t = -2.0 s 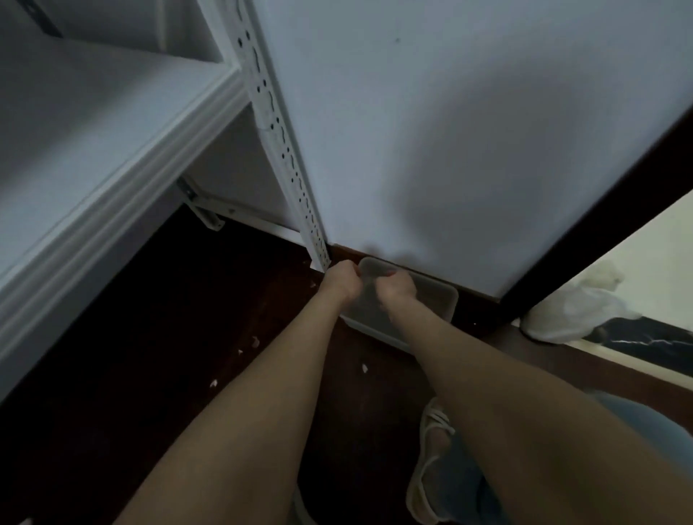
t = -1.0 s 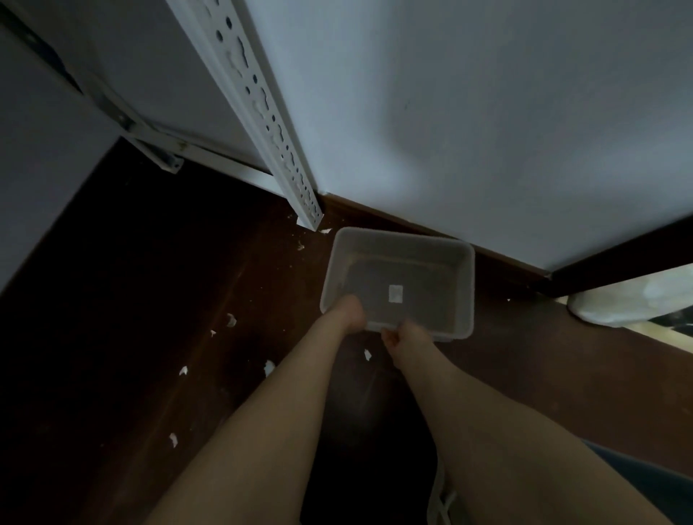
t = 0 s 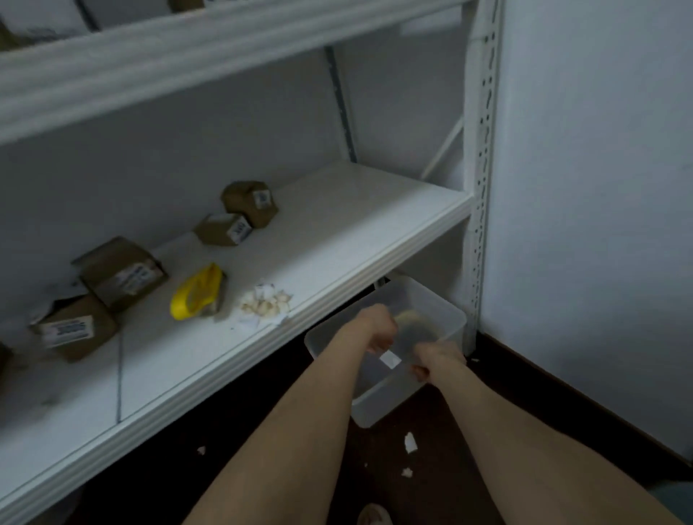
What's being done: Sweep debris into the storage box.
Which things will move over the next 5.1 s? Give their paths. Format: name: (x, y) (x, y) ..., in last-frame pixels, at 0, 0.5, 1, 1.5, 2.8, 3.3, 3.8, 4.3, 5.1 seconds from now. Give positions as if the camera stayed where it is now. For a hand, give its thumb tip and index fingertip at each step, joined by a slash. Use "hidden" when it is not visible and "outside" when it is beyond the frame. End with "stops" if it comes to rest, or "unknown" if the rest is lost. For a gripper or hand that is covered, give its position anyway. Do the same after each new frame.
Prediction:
translucent plastic storage box: (387, 349) (327, 366) (308, 368) stops
yellow scrub brush: (199, 292) (199, 292) (207, 290) (194, 291) (199, 288) (199, 306) (210, 288) (240, 288) (264, 284)
left hand: (389, 337)/(391, 337) (258, 255)/(271, 250) (201, 270)/(184, 275) (188, 281)/(182, 291) (185, 276)/(182, 280) (191, 290)/(185, 302) (195, 280)/(198, 289) (230, 280)/(236, 281) (254, 283)/(254, 270)
right hand: (414, 353)/(419, 359) (351, 352)/(353, 344) (335, 352)/(335, 354) (331, 350)/(334, 351) (335, 345)/(339, 348) stops

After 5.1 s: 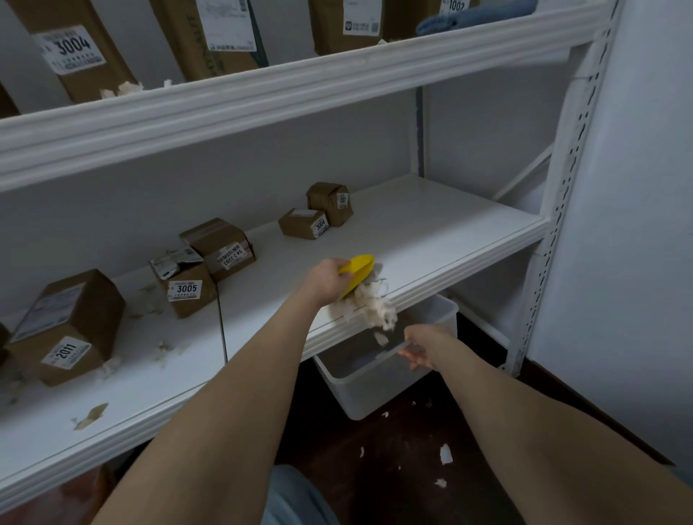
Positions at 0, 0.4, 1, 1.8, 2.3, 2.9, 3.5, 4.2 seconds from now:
yellow scrub brush: (354, 275) (335, 275) (341, 275) (364, 279) (376, 285) (384, 285) (357, 272) (359, 281)
left hand: (348, 272)/(345, 261) (325, 271)/(328, 281) (330, 268)/(333, 279) (353, 266)/(357, 265) (364, 272)/(368, 270) (372, 272)/(375, 269) (347, 265)/(350, 264) (351, 275)/(354, 274)

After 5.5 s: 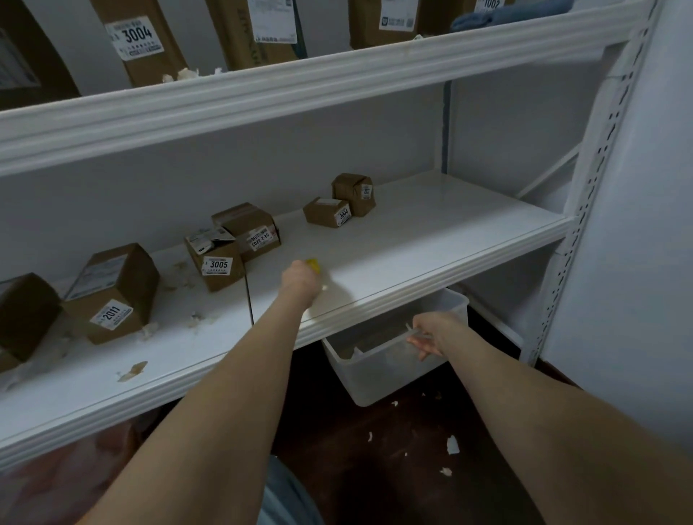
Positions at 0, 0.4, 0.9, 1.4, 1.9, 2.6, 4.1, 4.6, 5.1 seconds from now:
translucent plastic storage box: (394, 347) (395, 349) (394, 343) (394, 343) (402, 341) (427, 337) (405, 333) (412, 335) (424, 336)
yellow scrub brush: (312, 271) (336, 260) (272, 276) (297, 258) (344, 253) (417, 259) (330, 256) (412, 260) (395, 261)
left hand: (309, 278)/(308, 282) (334, 253)/(338, 248) (273, 271)/(262, 271) (305, 257)/(299, 267) (344, 240)/(336, 238) (413, 249)/(411, 246) (320, 249)/(328, 244) (399, 247)/(403, 246) (382, 252)/(386, 248)
right hand: (415, 332)/(422, 336) (419, 333)/(427, 335) (416, 327)/(420, 327) (416, 325)/(421, 327) (426, 326)/(428, 322) (448, 324)/(452, 324) (424, 318)/(429, 319) (434, 320)/(436, 321) (448, 324)/(455, 324)

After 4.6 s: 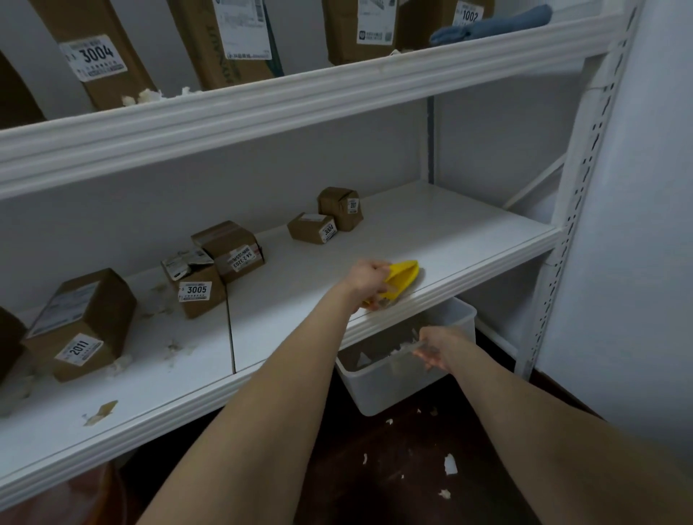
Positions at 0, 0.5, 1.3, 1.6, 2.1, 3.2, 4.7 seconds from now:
translucent plastic storage box: (403, 357) (416, 359) (452, 328) (464, 328) (470, 331) (509, 303) (460, 342)
yellow scrub brush: (398, 280) (381, 282) (400, 250) (473, 256) (437, 257) (520, 235) (405, 261)
left hand: (385, 267)/(390, 266) (368, 273)/(372, 267) (393, 240)/(393, 237) (459, 246)/(466, 243) (429, 249)/(433, 246) (503, 220)/(513, 219) (398, 256)/(406, 262)
right hand: (425, 341)/(427, 341) (439, 345)/(446, 344) (469, 319)/(473, 320) (473, 321)/(475, 319) (484, 321)/(483, 324) (515, 301)/(517, 301) (472, 329)/(470, 335)

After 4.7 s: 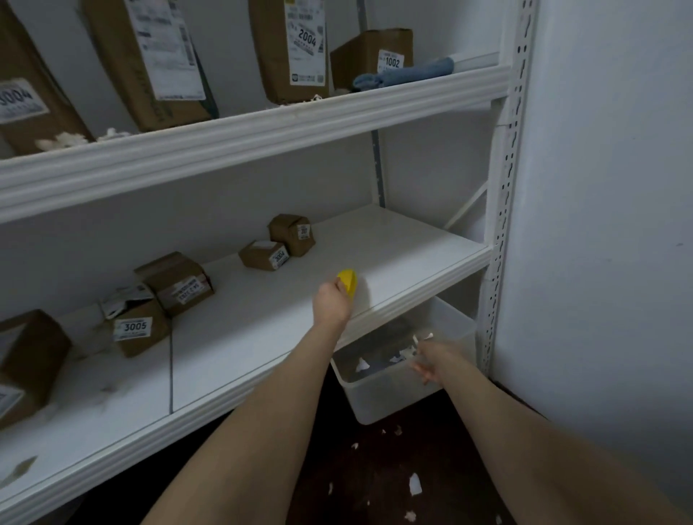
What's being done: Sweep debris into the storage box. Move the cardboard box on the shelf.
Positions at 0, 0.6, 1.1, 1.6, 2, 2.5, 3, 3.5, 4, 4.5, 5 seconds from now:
translucent plastic storage box: (403, 360) (387, 371) (433, 365) (503, 326) (451, 269) (385, 271) (377, 265) stops
yellow scrub brush: (345, 286) (373, 307) (410, 296) (453, 253) (415, 210) (300, 228) (247, 276) (204, 310) (163, 339) (190, 332) (193, 345)
left hand: (337, 281)/(347, 286) (351, 297)/(360, 296) (405, 296)/(404, 298) (446, 264)/(456, 268) (410, 222)/(410, 222) (298, 242)/(310, 245) (243, 278)/(253, 287) (207, 325)/(221, 324) (136, 357)/(152, 344) (119, 335)/(112, 329) (131, 327)/(97, 298)
right hand: (416, 347)/(415, 353) (395, 362)/(397, 362) (451, 358)/(453, 360) (544, 347)/(541, 351) (484, 279)/(482, 289) (386, 270)/(391, 272) (317, 300)/(318, 304) (199, 313)/(210, 326) (158, 341)/(168, 342) (191, 318)/(204, 326) (183, 317)/(188, 318)

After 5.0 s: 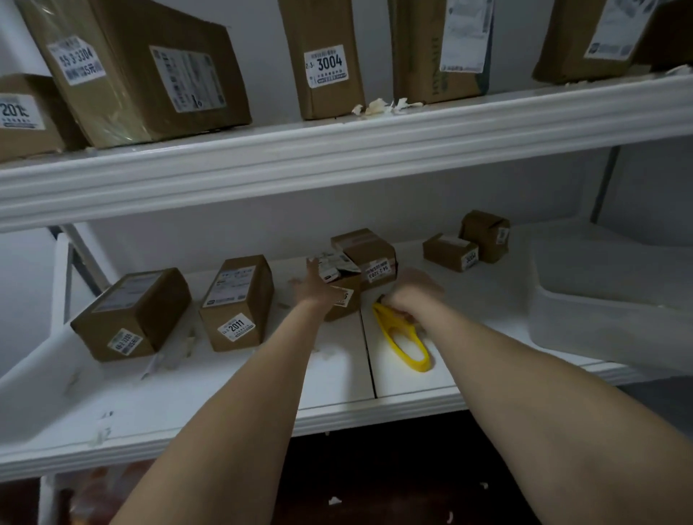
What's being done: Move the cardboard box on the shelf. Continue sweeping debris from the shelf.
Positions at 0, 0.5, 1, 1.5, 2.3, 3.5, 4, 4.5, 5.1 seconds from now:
yellow scrub brush: (403, 337) (403, 337) (403, 337) (403, 337) (403, 337) (403, 337) (403, 337) (388, 345) (271, 320)
small cardboard box labeled 3005: (337, 285) (334, 282) (361, 277) (404, 269) stops
taped cardboard box with white label: (367, 257) (365, 256) (394, 253) (441, 248) (444, 254) stops
long cardboard box labeled 2011: (237, 302) (237, 302) (237, 302) (237, 302) (240, 302) (359, 267) stops
left hand: (339, 295)/(315, 259) (316, 263)/(305, 258) (348, 257)/(351, 264) (394, 261)/(394, 269) (211, 288)/(199, 281) (361, 273)/(358, 265) (349, 293)/(348, 295) (380, 347)/(375, 355) (278, 309)/(274, 321)
right hand: (391, 301)/(393, 303) (371, 253)/(400, 249) (400, 245)/(425, 246) (447, 259)/(466, 252) (252, 297)/(257, 302) (363, 258)/(369, 266) (397, 289)/(420, 277) (384, 353)/(402, 349) (275, 325)/(287, 328)

